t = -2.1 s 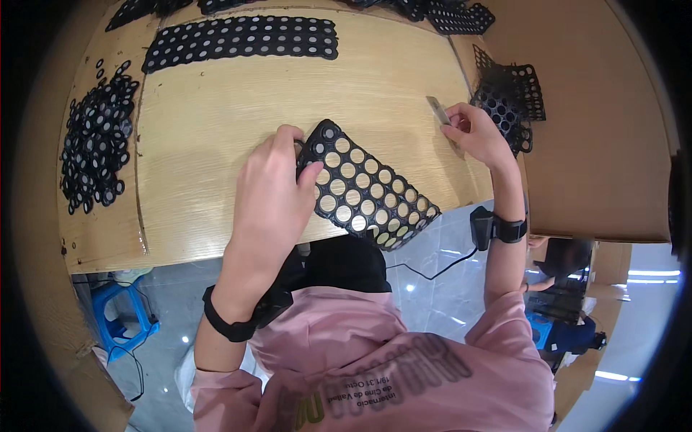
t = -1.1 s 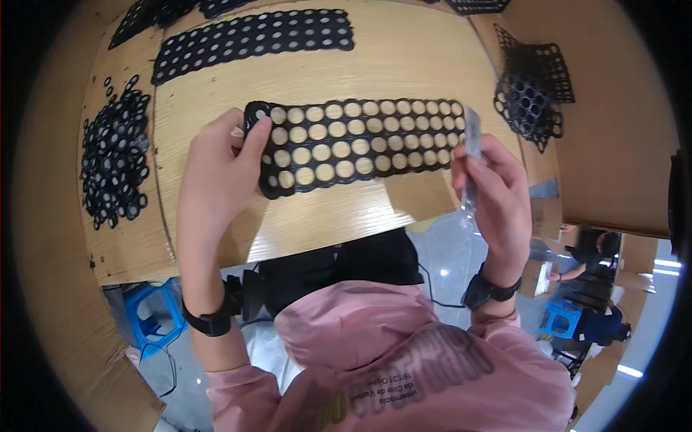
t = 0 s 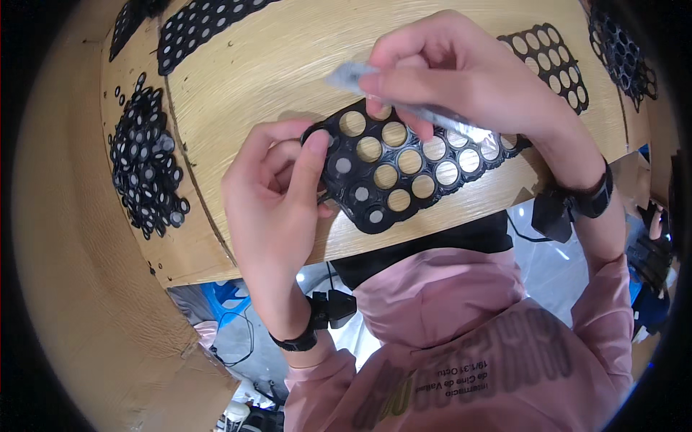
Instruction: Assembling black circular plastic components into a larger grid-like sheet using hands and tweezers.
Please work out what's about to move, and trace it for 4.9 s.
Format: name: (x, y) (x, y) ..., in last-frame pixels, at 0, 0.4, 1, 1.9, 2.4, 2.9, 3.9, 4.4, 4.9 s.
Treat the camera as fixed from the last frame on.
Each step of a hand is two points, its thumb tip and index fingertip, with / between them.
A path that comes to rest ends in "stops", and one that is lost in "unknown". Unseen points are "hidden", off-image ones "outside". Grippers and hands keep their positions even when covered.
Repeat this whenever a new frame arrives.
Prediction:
black perforated sheet with mostly empty round holes: (460, 138) (453, 133) (456, 129) (461, 126) (458, 129) (459, 130) (470, 128) (459, 128) (454, 132)
flat metal blade tool: (411, 104) (388, 139) (384, 141) (396, 136) (410, 164) (416, 171) (396, 168) (399, 165) (433, 185)
left hand: (320, 136)/(312, 131) (311, 139)/(298, 141) (309, 141)/(297, 139) (322, 162)/(307, 146) (322, 178)/(311, 175) (321, 172)/(309, 171) (335, 166)/(325, 174) (334, 182)/(319, 164) (325, 187)/(314, 184)
right hand: (373, 78)/(375, 111) (382, 136)/(405, 146) (372, 132)/(407, 137) (384, 125)/(425, 136) (385, 162)/(418, 172) (397, 162)/(434, 157) (386, 162)/(414, 162) (379, 155)/(417, 159) (400, 182)/(434, 189)

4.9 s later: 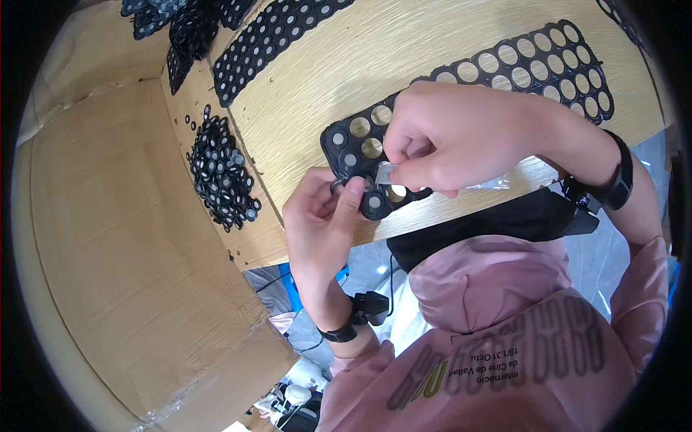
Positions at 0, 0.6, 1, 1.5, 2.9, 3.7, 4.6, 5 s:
black perforated sheet with mostly empty round holes: (471, 124) (470, 127) (472, 123) (472, 120) (465, 121) (472, 104) (448, 121) (451, 124)
flat metal blade tool: (438, 177) (433, 179) (417, 177) (415, 172) (416, 188) (426, 172) outside outside
left hand: (361, 183)/(353, 181) (357, 183)/(348, 184) (361, 182)/(353, 188) (362, 188)/(353, 190) (362, 192)/(355, 198) (366, 182)/(358, 191) (367, 147)/(334, 126) (361, 135)/(330, 125)
right hand: (407, 176)/(440, 180) (406, 176)/(442, 170) (407, 173)/(434, 172) (395, 167)/(427, 168) (407, 184)/(442, 179) (422, 170)/(452, 163) (377, 129)/(358, 96) (372, 121)/(363, 107)

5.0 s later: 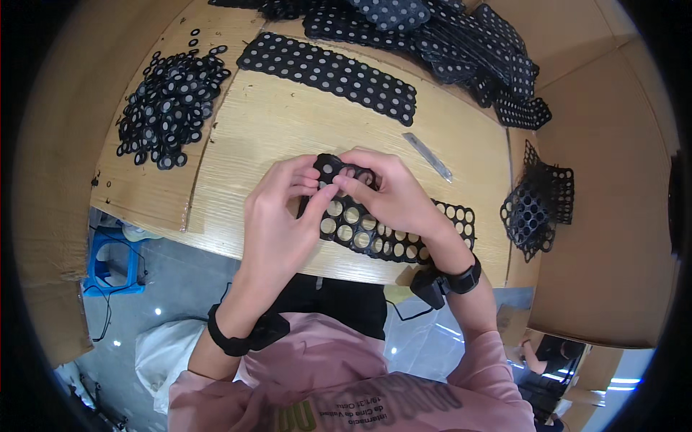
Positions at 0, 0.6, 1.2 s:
small black round component with grey center: (328, 168) (308, 162) (286, 156)
left hand: (329, 186)/(316, 163) (333, 191)/(328, 184) (278, 154)/(283, 152)

